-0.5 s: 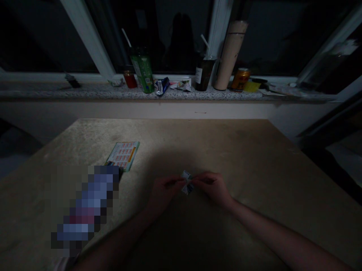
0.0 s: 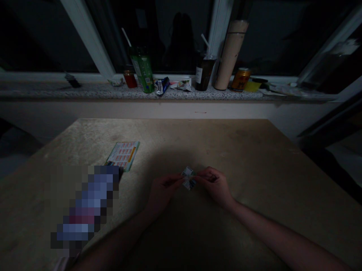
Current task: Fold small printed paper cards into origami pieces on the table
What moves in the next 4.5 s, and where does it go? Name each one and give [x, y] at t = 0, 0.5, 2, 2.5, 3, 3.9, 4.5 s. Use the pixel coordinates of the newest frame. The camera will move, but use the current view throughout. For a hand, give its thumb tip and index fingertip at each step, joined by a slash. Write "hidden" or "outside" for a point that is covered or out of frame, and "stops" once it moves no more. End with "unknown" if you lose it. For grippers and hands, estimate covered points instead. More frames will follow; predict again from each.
left hand: [183, 180]/[185, 178] [183, 178]/[184, 175] [187, 181]/[189, 183] [186, 179]/[186, 183] [186, 179]/[186, 186] [187, 182]/[189, 188] [185, 183]/[188, 188]
right hand: [194, 178]/[199, 176] [194, 179]/[196, 177] [192, 180]/[190, 187] [191, 178]/[190, 186] [189, 183]/[189, 190] [191, 182]/[190, 189] [192, 183]/[191, 189]

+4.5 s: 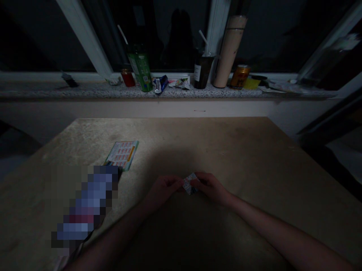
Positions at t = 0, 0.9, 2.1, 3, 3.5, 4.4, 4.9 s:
small folded printed paper: [191, 183] [193, 190] [190, 187] [190, 187] [192, 190] [189, 188] [191, 187]
left hand: [184, 181]/[187, 187] [188, 187]/[190, 198] [187, 182]/[184, 199] [187, 182]/[186, 196] [189, 188]/[189, 198] [191, 196]/[190, 201] [192, 198]/[191, 197]
right hand: [190, 182]/[190, 187] [191, 179]/[197, 191] [190, 182]/[191, 195] [191, 181]/[188, 194] [190, 184]/[195, 193] [187, 193]/[188, 198] [187, 188]/[193, 196]

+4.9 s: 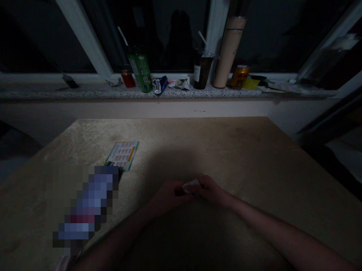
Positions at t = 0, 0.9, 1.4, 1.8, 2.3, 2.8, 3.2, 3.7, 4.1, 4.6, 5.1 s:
small folded printed paper: [191, 187] [189, 179] [189, 179] [192, 183] [193, 185] [188, 182] stops
left hand: [193, 198]/[192, 197] [184, 177]/[188, 184] [183, 177]/[184, 185] [184, 179]/[188, 177] [188, 182]/[188, 183] [186, 180]/[189, 182] [183, 176]/[187, 180] [184, 178]/[187, 181] [185, 178]/[189, 182] [186, 180]/[190, 185] [187, 182]/[189, 190]
right hand: [188, 188]/[193, 195] [193, 174]/[192, 177] [193, 176]/[192, 177] [197, 181]/[194, 177] [197, 182]/[190, 176] [191, 181]/[188, 168] [189, 193]/[184, 182] [188, 196]/[184, 185] [188, 194]/[184, 188] [188, 192]/[186, 185] [190, 185]/[195, 182]

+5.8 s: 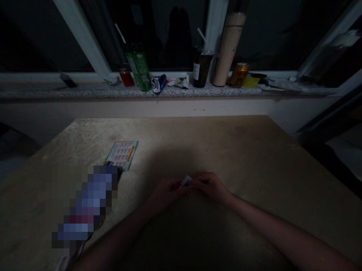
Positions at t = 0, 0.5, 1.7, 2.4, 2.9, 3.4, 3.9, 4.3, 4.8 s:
left hand: [188, 189]/[190, 192] [187, 186]/[189, 172] [183, 180]/[187, 173] [183, 180]/[186, 173] [189, 188]/[188, 176] [186, 187]/[189, 179] [188, 185]/[191, 185] [187, 184]/[190, 189] [187, 184]/[190, 191]
right hand: [191, 182]/[193, 192] [189, 191]/[185, 182] [192, 181]/[193, 182] [188, 188]/[187, 173] [190, 182]/[187, 180] [191, 179]/[190, 180] [193, 178]/[193, 182] stops

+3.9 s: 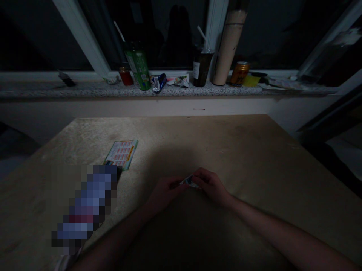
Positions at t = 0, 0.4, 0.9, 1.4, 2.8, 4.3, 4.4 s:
left hand: [188, 184]/[190, 184] [187, 183]/[190, 188] [186, 183]/[190, 190] [185, 180]/[187, 190] stops
right hand: [192, 178]/[193, 182] [192, 179]/[193, 182] [191, 178]/[193, 181] [187, 185]/[192, 188] [190, 183]/[203, 191] [191, 179]/[196, 188] [192, 177]/[197, 187]

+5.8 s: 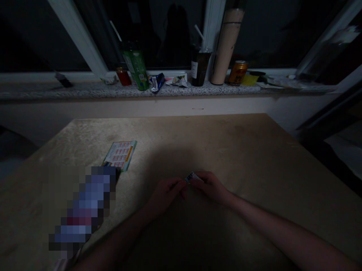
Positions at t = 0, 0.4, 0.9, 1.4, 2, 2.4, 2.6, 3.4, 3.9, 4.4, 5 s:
small folded printed paper: [193, 178] [191, 174] [191, 177] [189, 180] [187, 181] [187, 181] [187, 180] [186, 179] [183, 179] [182, 176] [186, 182]
left hand: [185, 181]/[185, 195] [184, 178]/[188, 186] [185, 184]/[186, 172] [189, 192]/[189, 174] [189, 189]/[191, 178] [190, 188]/[191, 178] [189, 186]/[191, 175] [186, 182]/[192, 181] [182, 181]/[187, 179] [187, 185]/[187, 181] [190, 190]/[189, 189]
right hand: [190, 180]/[194, 189] [192, 180]/[190, 173] [192, 180]/[187, 175] [189, 186]/[188, 178] [188, 187]/[185, 179] [189, 185]/[185, 178] [191, 184]/[185, 174] [193, 184]/[185, 174] [193, 187]/[183, 179] [192, 186]/[181, 182] [186, 183]/[191, 190]

